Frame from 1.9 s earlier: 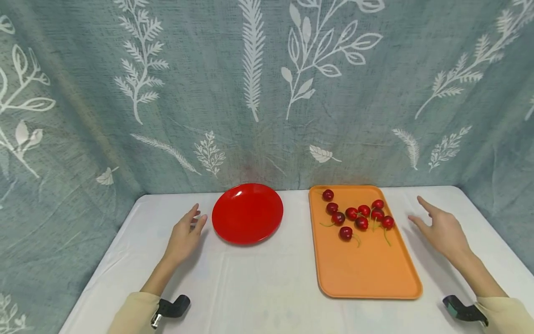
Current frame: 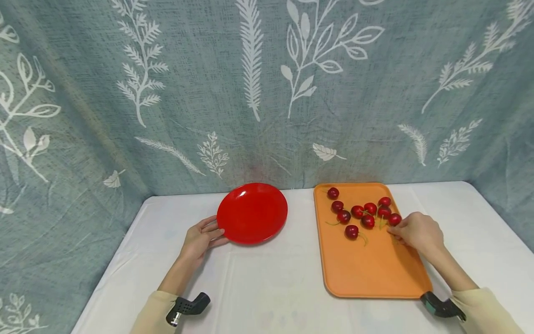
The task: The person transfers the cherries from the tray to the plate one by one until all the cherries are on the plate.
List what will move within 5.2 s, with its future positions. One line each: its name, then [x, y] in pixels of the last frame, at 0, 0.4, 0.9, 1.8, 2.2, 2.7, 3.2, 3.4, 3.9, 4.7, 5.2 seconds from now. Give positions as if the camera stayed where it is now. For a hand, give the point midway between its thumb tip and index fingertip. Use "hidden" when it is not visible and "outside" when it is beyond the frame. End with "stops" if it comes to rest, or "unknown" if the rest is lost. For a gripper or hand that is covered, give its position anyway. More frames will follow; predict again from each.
red cherry with stem: [395, 220] [393, 219] [393, 217] [356, 194] [323, 187] [295, 188] [263, 193] [257, 194] [252, 194] [260, 196] [269, 207]
right hand: [378, 234] [381, 236] [385, 230] [349, 205] [318, 196] [289, 198] [255, 203] [249, 202] [245, 201] [247, 201] [246, 197]

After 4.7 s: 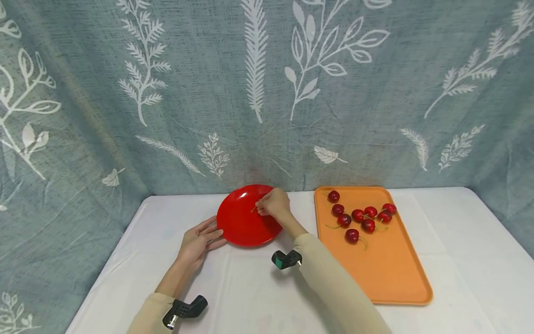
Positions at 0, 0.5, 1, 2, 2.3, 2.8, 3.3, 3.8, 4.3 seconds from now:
red cherry with stem: [261, 198] [270, 209] stops
red cherry with stem: [368, 225] [368, 225] [368, 225] [368, 225] [368, 225] [368, 225] [368, 224] [360, 212] [348, 201]
right hand: [248, 203] [247, 198] [258, 203] [340, 199] [351, 209] [364, 225] [365, 222] [358, 213] [347, 203]

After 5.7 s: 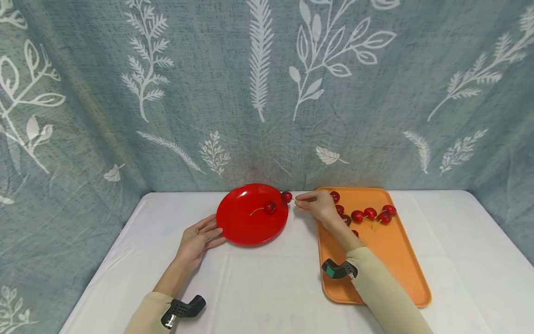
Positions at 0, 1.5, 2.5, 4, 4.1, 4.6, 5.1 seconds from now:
red cherry with stem: [286, 197] [265, 200] [260, 203] stops
right hand: [286, 199] [266, 199] [289, 199] [370, 222] [368, 225] [362, 226] [367, 224]

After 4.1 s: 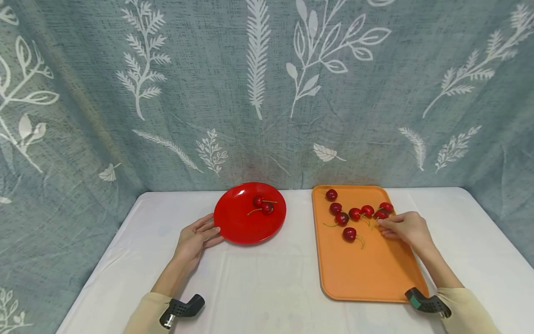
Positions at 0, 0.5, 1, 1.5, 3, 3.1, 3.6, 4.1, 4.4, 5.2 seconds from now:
red cherry with stem: [381, 214] [381, 214] [383, 212] [366, 201] [258, 214] [257, 214] [255, 210] [255, 212] [250, 215] [250, 215]
right hand: [366, 222] [360, 223] [365, 221] [355, 214] [256, 219] [255, 219] [254, 217] [254, 217] [254, 217] [249, 215]

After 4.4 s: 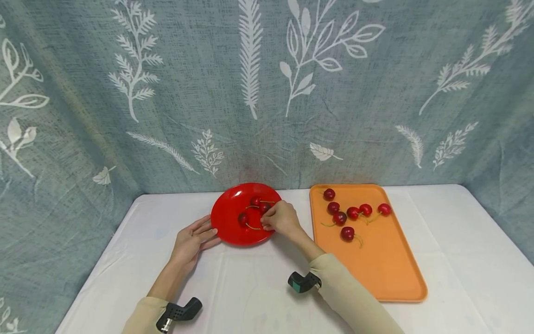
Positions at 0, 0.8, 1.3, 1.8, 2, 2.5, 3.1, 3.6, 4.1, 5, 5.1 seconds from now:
red cherry with stem: [347, 234] [347, 234] [347, 234] [347, 234] [347, 234] [347, 234] [347, 234] [348, 235] [348, 228] [320, 208] [317, 206]
right hand: [251, 218] [246, 216] [260, 209] [296, 209] [312, 213] [338, 225] [349, 235] [344, 238] [346, 233] [319, 214] [317, 212]

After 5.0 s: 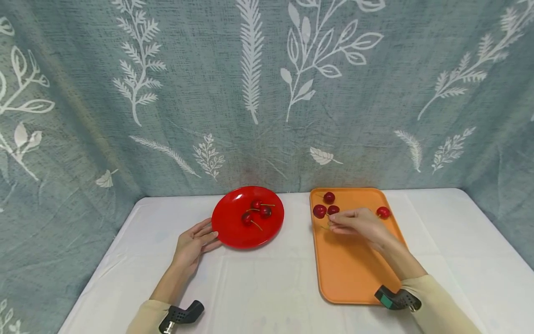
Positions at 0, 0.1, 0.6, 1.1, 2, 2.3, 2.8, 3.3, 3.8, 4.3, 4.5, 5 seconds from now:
red cherry with stem: [320, 212] [317, 209] [297, 205] [273, 207] [253, 212] stops
right hand: [319, 217] [317, 215] [296, 211] [271, 211] [251, 215] [254, 215] [259, 208] [287, 192] [331, 193] [352, 205] [358, 209] [360, 220]

